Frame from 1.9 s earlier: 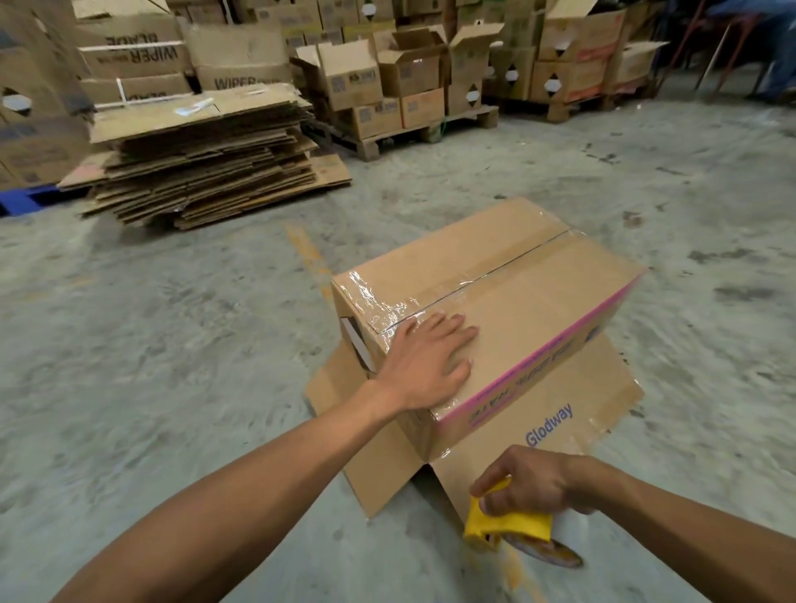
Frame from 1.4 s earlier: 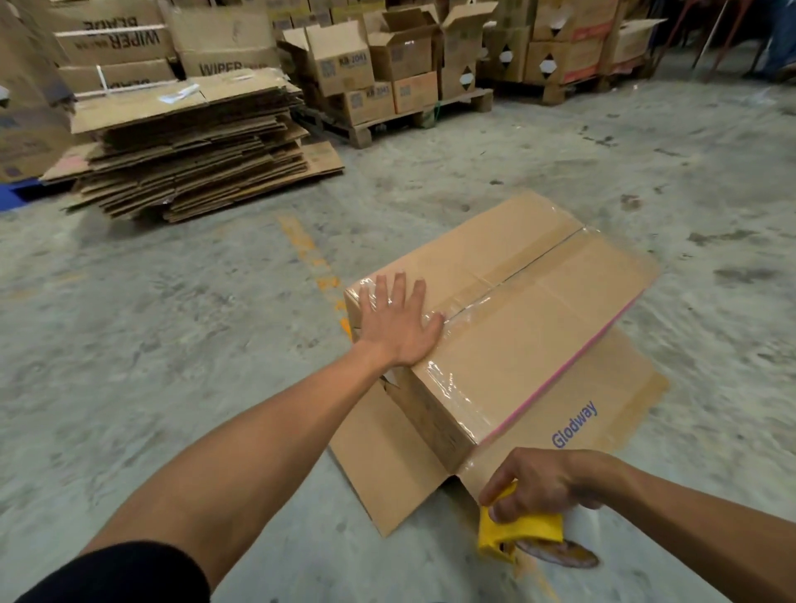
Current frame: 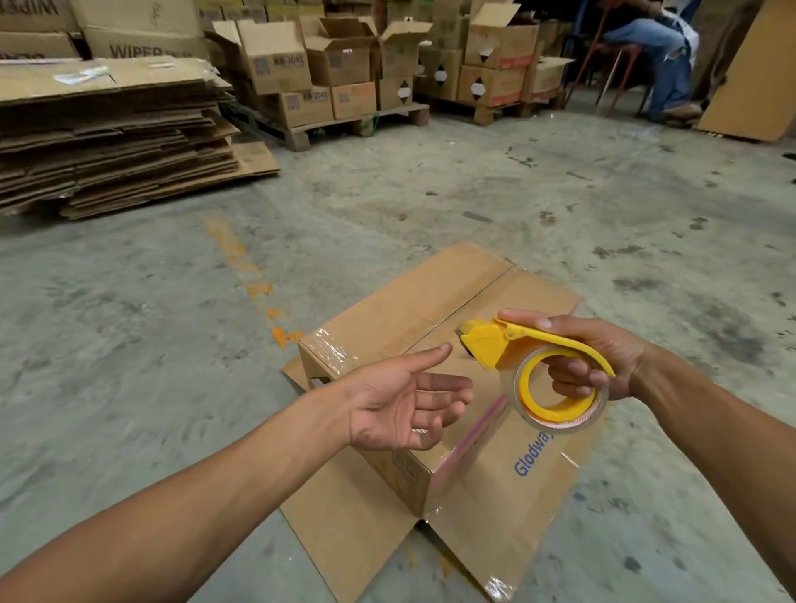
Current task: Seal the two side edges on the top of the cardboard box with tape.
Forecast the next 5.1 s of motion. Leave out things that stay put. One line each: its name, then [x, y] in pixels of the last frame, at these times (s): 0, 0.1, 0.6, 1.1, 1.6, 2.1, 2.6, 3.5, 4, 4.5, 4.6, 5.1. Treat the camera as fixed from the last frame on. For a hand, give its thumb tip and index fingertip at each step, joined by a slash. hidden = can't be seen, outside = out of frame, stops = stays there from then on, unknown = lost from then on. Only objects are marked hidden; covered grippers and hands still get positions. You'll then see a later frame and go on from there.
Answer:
yellow tape dispenser: [541, 367] [543, 368] [532, 372] [519, 384] [445, 393] [391, 405] [391, 401] [399, 419] [452, 466] [460, 478] [453, 467] [498, 491]
left hand: [458, 351]/[471, 390] [465, 355]/[477, 388] [463, 378]/[465, 387] [442, 392]/[443, 394] [317, 326]/[318, 325] [300, 329]/[303, 330] [304, 329]/[307, 331] [314, 356]/[326, 339] [333, 395]/[354, 365] [381, 438]/[407, 407] [376, 423]/[403, 399] [379, 404]/[403, 379]
right hand: [543, 328]/[494, 319] [543, 330]/[494, 319] [533, 338]/[486, 329] [507, 348]/[470, 343] [427, 366]/[408, 350] [362, 374]/[358, 359] [361, 372]/[357, 357] [366, 388]/[364, 375] [417, 432]/[410, 418] [427, 443]/[420, 427] [424, 432]/[417, 418] [474, 457]/[461, 439]

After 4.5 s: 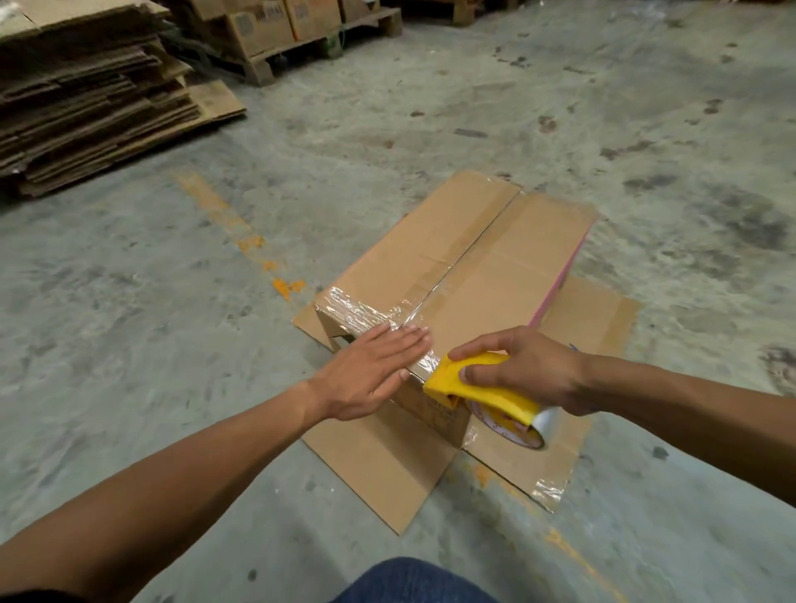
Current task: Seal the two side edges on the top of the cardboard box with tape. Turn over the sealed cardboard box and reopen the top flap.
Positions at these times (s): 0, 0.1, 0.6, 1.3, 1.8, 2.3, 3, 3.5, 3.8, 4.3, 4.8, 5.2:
brown cardboard box with pink stripe: [458, 305] [458, 305] [458, 305] [458, 305] [458, 305] [457, 286] [369, 290] [359, 286] [371, 280] [375, 287] [355, 279] [214, 141]
yellow tape dispenser: [491, 398] [482, 388] [527, 403] [543, 447] [573, 458] [556, 469] [409, 452] [359, 498] [363, 484] stops
left hand: [406, 370]/[427, 337] [398, 357]/[422, 330] [398, 338]/[419, 310] [403, 342]/[419, 309] [479, 357]/[461, 308] [453, 362]/[458, 336] [255, 316]/[239, 302] [265, 317]/[227, 303] [263, 291]/[225, 277] [263, 275]/[234, 266] [224, 271]/[207, 264] [49, 219]/outside
right hand: [456, 367]/[446, 354] [451, 357]/[441, 345] [508, 374]/[491, 359] [508, 419]/[528, 436] [528, 427]/[538, 433] [518, 444]/[509, 441] [414, 478]/[366, 463] [366, 514]/[331, 521] [346, 272]/[331, 265] [414, 212]/[433, 199] [394, 188]/[422, 182] [312, 81]/[344, 35]

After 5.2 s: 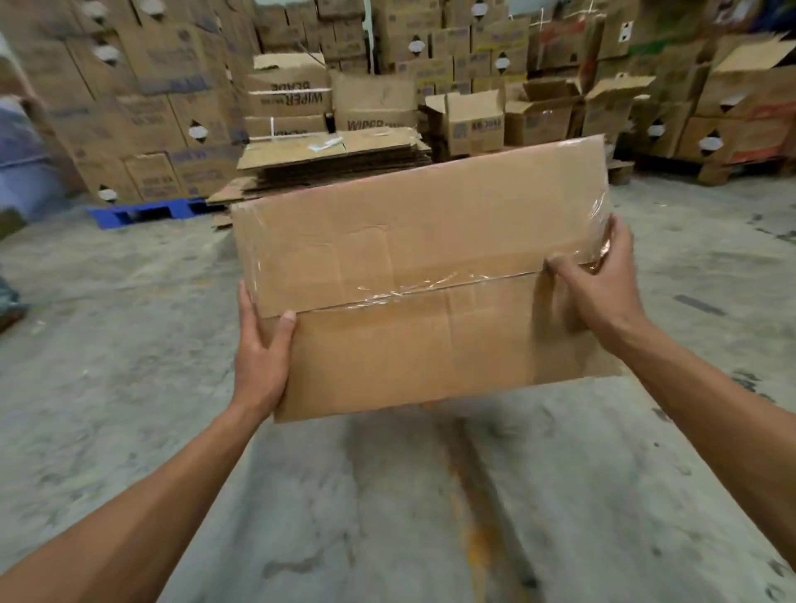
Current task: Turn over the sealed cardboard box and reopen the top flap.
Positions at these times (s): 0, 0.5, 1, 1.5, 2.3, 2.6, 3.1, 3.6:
brown cardboard box with pink stripe: [433, 283] [413, 373] [414, 378] [416, 379] [417, 374] [383, 330] [378, 346] [377, 366]
left hand: [290, 312]/[243, 280] [295, 422]/[255, 387] [268, 367]/[238, 356] [286, 354]/[263, 339] [292, 362]/[287, 344] [262, 382]/[241, 347] [260, 424]/[216, 384] [268, 458]/[238, 429]
right hand: [546, 254]/[595, 218] [539, 356]/[558, 346] [537, 335]/[547, 333] [528, 329]/[547, 314] [518, 333]/[533, 304] [497, 349]/[512, 300] [488, 372]/[516, 318] [487, 411]/[514, 356]

